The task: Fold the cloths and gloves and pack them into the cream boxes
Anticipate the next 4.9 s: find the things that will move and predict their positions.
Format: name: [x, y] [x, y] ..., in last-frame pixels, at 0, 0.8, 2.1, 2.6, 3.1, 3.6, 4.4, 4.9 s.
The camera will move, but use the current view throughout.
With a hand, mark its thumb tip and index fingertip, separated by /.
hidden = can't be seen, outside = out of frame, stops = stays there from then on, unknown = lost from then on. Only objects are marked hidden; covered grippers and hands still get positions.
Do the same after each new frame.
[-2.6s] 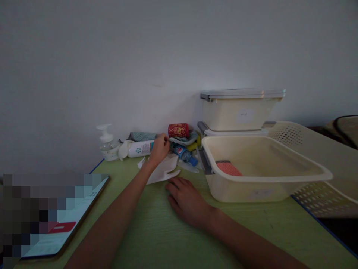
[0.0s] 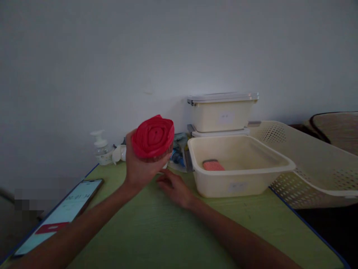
red roll of trash bags: [153, 140] [161, 186] [156, 183] [158, 185] [158, 187] [158, 188] [159, 188] [154, 188]
left hand: [173, 147]/[148, 124] [168, 204]/[155, 164] [151, 182]/[154, 166] [156, 185]/[155, 167] [158, 195]/[156, 168] [161, 197]/[158, 170] [161, 197]/[159, 169] [152, 179]/[155, 169]
right hand: [158, 188]/[155, 171] [166, 175]/[164, 165] [160, 187]/[165, 164] [157, 190]/[165, 164] [155, 192]/[165, 166] [155, 190]/[165, 164] [155, 190]/[166, 166] [149, 205]/[164, 162]

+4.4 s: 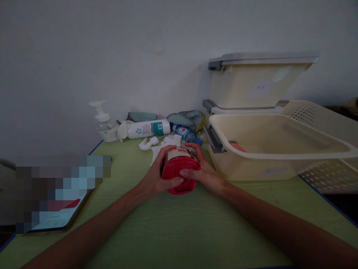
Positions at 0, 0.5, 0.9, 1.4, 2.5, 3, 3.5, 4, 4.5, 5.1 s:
red roll of trash bags: [181, 170] [175, 170] [171, 168] [174, 169] [171, 168] [169, 158] [177, 161] [178, 166] [180, 171] [180, 171]
left hand: [184, 180]/[177, 149] [174, 159]/[172, 148] [164, 150]/[169, 147] [169, 154]/[172, 146] [174, 175]/[177, 159] [176, 161]/[167, 146] [186, 180]/[167, 144] [185, 179]/[168, 144] [173, 164]/[176, 145] [177, 169]/[173, 142]
right hand: [179, 173]/[186, 146] [173, 188]/[181, 140] [171, 186]/[180, 146] [173, 186]/[181, 146] [169, 196]/[181, 143] [171, 185]/[183, 137] [175, 183]/[183, 143] [174, 195]/[184, 145] [192, 167]/[189, 159] [191, 163]/[188, 160]

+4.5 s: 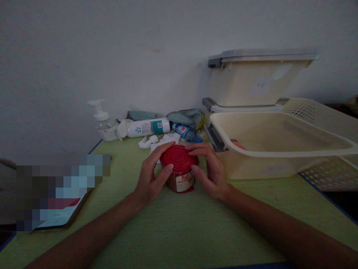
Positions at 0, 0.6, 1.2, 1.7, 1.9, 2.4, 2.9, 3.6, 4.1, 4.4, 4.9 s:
red roll of trash bags: [180, 169] [180, 169] [170, 157] stops
left hand: [173, 163]/[175, 143] [177, 167]/[173, 141] [168, 149]/[164, 143] [161, 149]/[165, 143] [161, 149]/[164, 143] [161, 149]/[165, 143] [163, 148]/[165, 142] [163, 148]/[165, 142] [158, 145]/[164, 141] stops
right hand: [192, 165]/[189, 157] [191, 161]/[187, 157] [183, 161]/[179, 137] [176, 170]/[175, 142] [176, 171]/[175, 143] [179, 169]/[175, 144] [181, 164]/[175, 143] [186, 156]/[177, 143] [181, 165]/[176, 141] [182, 163]/[176, 141] [182, 162]/[177, 144]

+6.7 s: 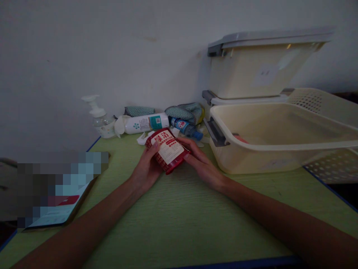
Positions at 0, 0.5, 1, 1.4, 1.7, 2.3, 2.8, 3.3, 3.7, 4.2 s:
right hand: [181, 153]/[175, 139] [182, 152]/[181, 135] [181, 151]/[177, 145] [176, 162]/[177, 139] [175, 165]/[178, 139] [176, 164]/[179, 139] [177, 164]/[178, 139] [182, 157]/[176, 136] [185, 154]/[179, 136] [186, 152]/[176, 136]

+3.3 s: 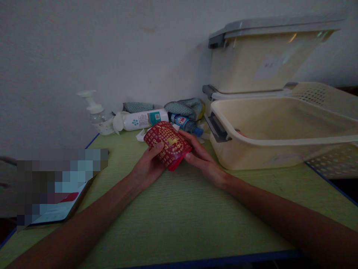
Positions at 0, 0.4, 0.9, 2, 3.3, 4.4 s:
red roll of trash bags: [168, 146] [167, 145] [166, 145] [168, 147] [177, 158] [178, 156]
left hand: [165, 141]/[168, 137] [165, 141]/[167, 137] [161, 138]/[164, 132] [166, 140]/[170, 138] [175, 159]/[172, 137] [186, 169]/[175, 139]
right hand: [183, 153]/[177, 132] [185, 150]/[179, 132] [186, 148]/[177, 132] [174, 165]/[177, 135] [185, 153]/[177, 135] [196, 134]/[175, 135]

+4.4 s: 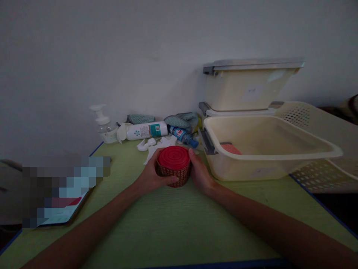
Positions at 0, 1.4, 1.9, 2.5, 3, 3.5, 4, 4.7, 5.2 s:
red roll of trash bags: [174, 166] hidden [180, 113] [277, 115] [263, 141] [264, 150] [264, 145] stops
right hand: [189, 147]/[172, 147] [192, 146]/[177, 149] [185, 152]/[177, 156] [173, 165]/[173, 160] [166, 178]/[168, 162] [166, 176]/[166, 163] [176, 173]/[174, 166] [178, 165]/[186, 173] [161, 224]/[178, 210]

